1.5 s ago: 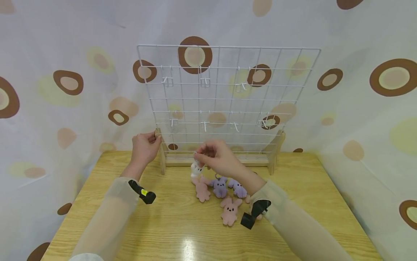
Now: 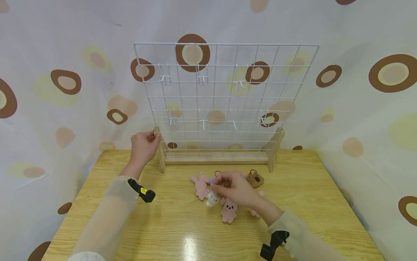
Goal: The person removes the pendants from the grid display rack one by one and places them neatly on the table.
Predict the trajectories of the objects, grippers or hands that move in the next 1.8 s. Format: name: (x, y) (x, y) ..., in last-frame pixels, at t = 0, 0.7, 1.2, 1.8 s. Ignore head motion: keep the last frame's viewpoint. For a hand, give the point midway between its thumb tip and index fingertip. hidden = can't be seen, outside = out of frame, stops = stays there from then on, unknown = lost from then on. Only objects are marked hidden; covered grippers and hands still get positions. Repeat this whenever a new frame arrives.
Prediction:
white plush dog pendant: (213, 199) (215, 213) (210, 217) (210, 213)
right hand: (217, 186) (219, 201) (214, 201) (214, 194)

